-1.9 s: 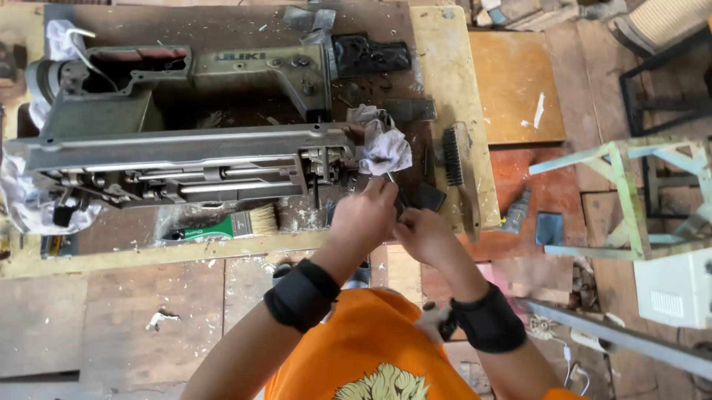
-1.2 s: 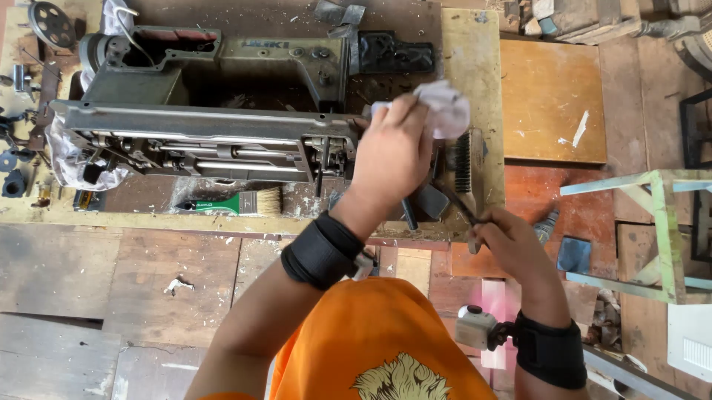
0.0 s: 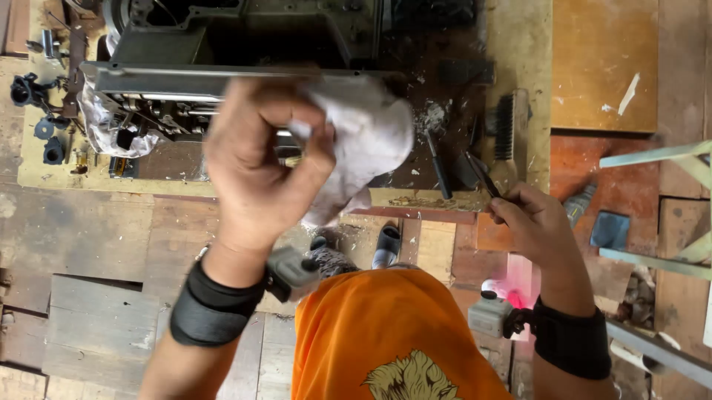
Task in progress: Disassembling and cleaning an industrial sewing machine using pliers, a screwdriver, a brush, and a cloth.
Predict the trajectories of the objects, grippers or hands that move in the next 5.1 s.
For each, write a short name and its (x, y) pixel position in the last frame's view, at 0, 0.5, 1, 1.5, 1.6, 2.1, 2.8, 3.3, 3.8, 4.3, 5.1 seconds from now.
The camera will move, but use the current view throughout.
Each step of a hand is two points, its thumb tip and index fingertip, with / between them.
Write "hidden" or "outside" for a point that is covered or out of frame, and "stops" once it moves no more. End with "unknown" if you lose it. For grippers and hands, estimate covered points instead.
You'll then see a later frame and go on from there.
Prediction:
white cleaning cloth: (358, 139) (376, 188) (383, 170) (388, 162) (390, 160) (387, 160) (387, 153) (388, 147) (382, 151) (396, 143) (394, 139)
black needle-nose pliers: (486, 181) (433, 205) (410, 191) (413, 175) (415, 167) (410, 164) (390, 141) (389, 136) (391, 160) (392, 146) (392, 144)
left hand: (323, 123)/(312, 129) (370, 191)/(358, 191) (372, 160)/(369, 157) (373, 163)/(366, 144) (374, 164)/(368, 143) (375, 161)/(370, 144) (380, 154)/(374, 139) (378, 151)/(376, 139) (374, 151)/(375, 141) (382, 155)/(377, 135) (384, 155)/(378, 130)
right hand: (500, 202)/(498, 209) (440, 223)/(448, 230) (411, 208)/(412, 214) (415, 185)/(423, 190) (417, 177)/(427, 180) (410, 172)/(420, 176) (391, 156)/(394, 145) (392, 152)/(394, 140) (392, 167)/(394, 156) (392, 162)/(397, 153) (396, 156)/(398, 148)

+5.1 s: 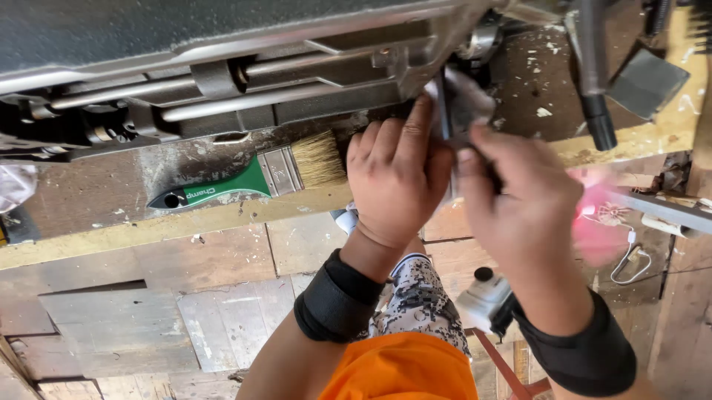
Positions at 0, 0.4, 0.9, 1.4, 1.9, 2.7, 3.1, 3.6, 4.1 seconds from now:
white cleaning cloth: (467, 108) (459, 166) (475, 155) (475, 169) (471, 194) (508, 210) (470, 161) (367, 151) (408, 241)
black needle-nose pliers: (463, 122) (482, 162) (489, 170) (488, 161) (569, 205) (569, 193) stops
dark gray sandpaper square: (646, 83) (646, 83) (646, 83) (646, 83) (646, 83) (646, 83) (626, 74) outside (567, 138)
left hand: (437, 136)/(423, 87) (442, 155)/(433, 141) (452, 157)/(440, 130) (460, 161)/(451, 143) (457, 165)/(438, 157) (493, 242)/(486, 217) (473, 223)/(488, 175) (364, 164)/(347, 153) (374, 212)/(347, 210)
right hand: (476, 150)/(482, 135) (482, 190)/(493, 171) (491, 199)/(501, 182) (508, 187)/(512, 168) (573, 229)/(594, 203) (673, 113)/outside (647, 107)/(694, 79) outside (578, 179)/(611, 143)

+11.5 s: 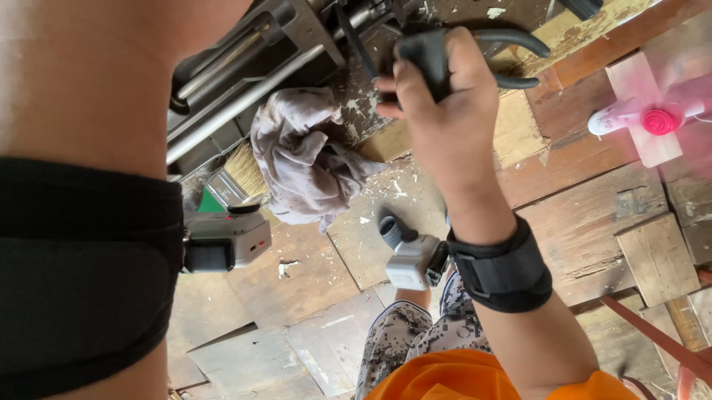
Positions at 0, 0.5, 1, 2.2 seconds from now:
dark gray sandpaper square: (424, 61) (412, 76) (416, 78) outside
right hand: (402, 56)/(405, 59) (412, 79)/(427, 84) (417, 113)/(416, 98) (409, 3)/(414, 1)

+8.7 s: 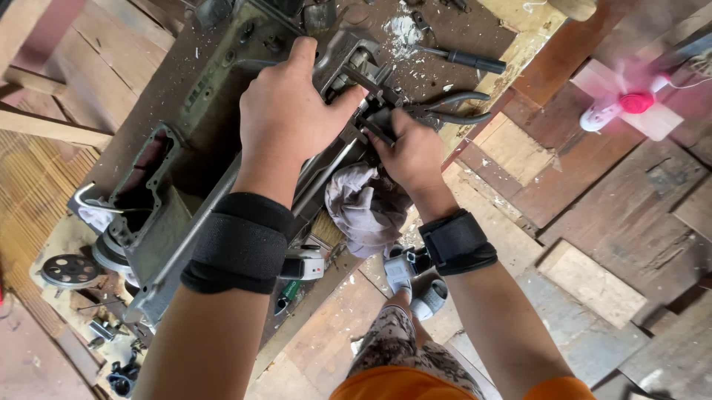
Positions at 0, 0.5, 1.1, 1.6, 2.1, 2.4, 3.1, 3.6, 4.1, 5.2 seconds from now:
dark gray sandpaper square: (382, 122) (386, 119) (388, 128) (395, 126) (410, 121) (414, 131) (391, 118) stops
left hand: (359, 90)/(312, 44) (351, 93)/(306, 64) (350, 98)/(309, 68) (351, 96)/(313, 74) (352, 98)/(315, 83) (352, 101)/(313, 84) (352, 103)/(312, 87) (354, 106)/(314, 90) (351, 105)/(317, 87) (357, 104)/(320, 75)
right hand: (372, 124)/(397, 125) (366, 123)/(385, 123) (375, 125)/(397, 131) (378, 125)/(395, 135) (400, 123)/(409, 118) (411, 139)/(414, 124) (389, 137)/(385, 127) (399, 134)/(367, 113) (399, 135)/(368, 117) (403, 136)/(372, 121)

